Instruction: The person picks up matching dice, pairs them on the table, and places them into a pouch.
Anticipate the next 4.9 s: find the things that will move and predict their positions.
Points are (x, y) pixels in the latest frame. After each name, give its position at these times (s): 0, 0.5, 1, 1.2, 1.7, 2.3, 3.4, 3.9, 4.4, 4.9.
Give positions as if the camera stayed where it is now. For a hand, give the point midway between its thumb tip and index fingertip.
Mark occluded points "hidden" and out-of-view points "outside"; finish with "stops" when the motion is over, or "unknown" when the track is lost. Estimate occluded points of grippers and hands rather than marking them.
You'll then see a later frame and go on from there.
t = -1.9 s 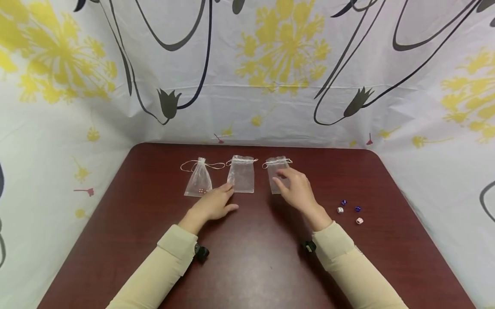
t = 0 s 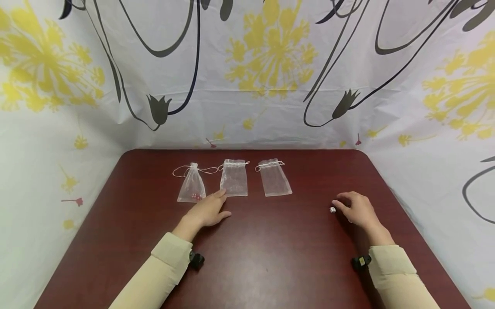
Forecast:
blue die: hidden (336, 202) (336, 197) (333, 193) (311, 190) (265, 210) (245, 224) stops
right hand: (340, 200) (340, 203) (340, 198) (337, 194) (314, 192) (268, 212) (247, 227) (248, 226) (267, 212) (301, 204)

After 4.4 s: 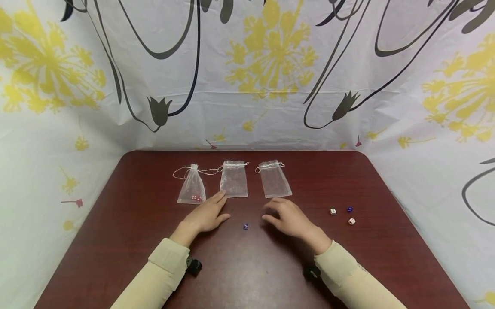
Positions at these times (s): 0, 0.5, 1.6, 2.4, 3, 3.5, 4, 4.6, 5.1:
sheer white drawstring pouch: (234, 179) (234, 179) (234, 179) (234, 179) (233, 180) (234, 180) (237, 176) (240, 171) (242, 170)
blue die: (350, 209) (350, 209) (350, 209) (350, 209) (350, 209) (351, 208) (348, 204) (335, 202) (315, 203)
right hand: (267, 213) (301, 206) (342, 202) (352, 203) (352, 209) (353, 211) (351, 206) (338, 204) (318, 205)

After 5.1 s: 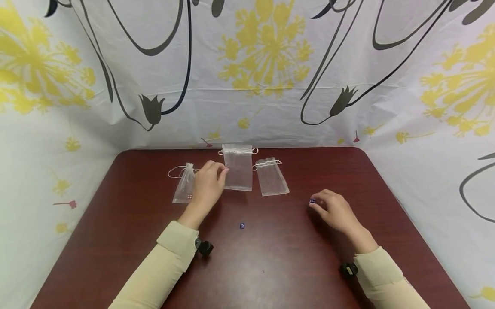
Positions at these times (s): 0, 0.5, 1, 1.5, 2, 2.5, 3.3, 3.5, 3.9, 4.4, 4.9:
sheer white drawstring pouch: (237, 168) (238, 168) (238, 168) (242, 169) (246, 175) (246, 179) (248, 186) (245, 188) (244, 190) (237, 190) (232, 186)
blue die: (312, 202) (285, 207) (261, 220) stops
left hand: (231, 169) (230, 170) (229, 170) (232, 172) (235, 178) (236, 182) (241, 176) (239, 176) (237, 182) (236, 183) (225, 179)
right hand: (315, 203) (288, 208) (264, 221) (262, 220) (266, 185) (267, 172) (267, 177) (269, 177) (263, 178) (254, 181) (260, 186)

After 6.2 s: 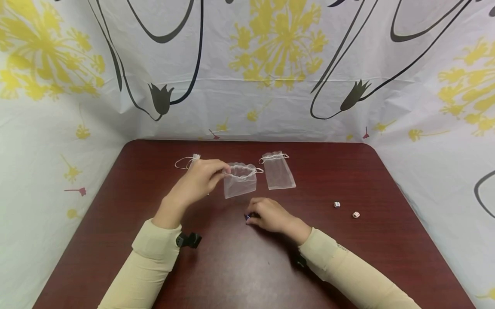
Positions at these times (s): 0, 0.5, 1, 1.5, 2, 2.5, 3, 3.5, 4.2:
blue die: (247, 217) (258, 193) (266, 171) (249, 172) (238, 200) (234, 195) stops
left hand: (233, 174) (232, 174) (234, 175) (244, 180) (240, 178) (235, 176) stops
right hand: (250, 219) (260, 194) (269, 174) (252, 175) (254, 171) (266, 174) (282, 174) (274, 193) (267, 216)

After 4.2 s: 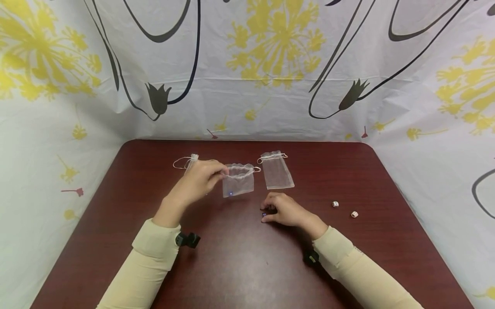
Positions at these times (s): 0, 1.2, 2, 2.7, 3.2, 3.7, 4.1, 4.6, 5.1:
blue die: (264, 215) (268, 174) (253, 185) (240, 195) (240, 195) (235, 188) (233, 194) stops
left hand: (231, 175) (233, 176) (243, 178) (237, 169) (223, 170) (215, 175) (213, 168) (213, 158) (216, 154)
right hand: (266, 216) (270, 177) (259, 171) (265, 174) (272, 171) (270, 172) (264, 164) (257, 153) (260, 152)

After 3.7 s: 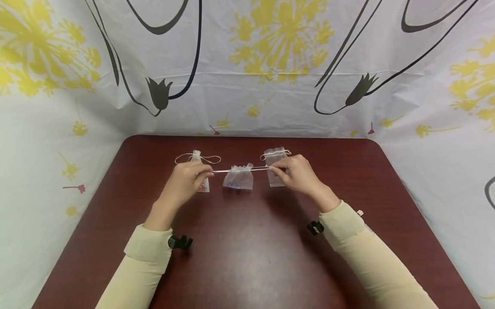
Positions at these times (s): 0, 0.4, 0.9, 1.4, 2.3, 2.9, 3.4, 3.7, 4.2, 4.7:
left hand: (218, 173) (215, 165) (215, 155) (219, 152) (245, 170) (274, 178) (281, 185) (283, 187) unknown
right hand: (274, 170) (267, 161) (261, 150) (264, 149) (298, 165) (328, 177) (344, 191) (349, 196) (343, 205) (343, 206)

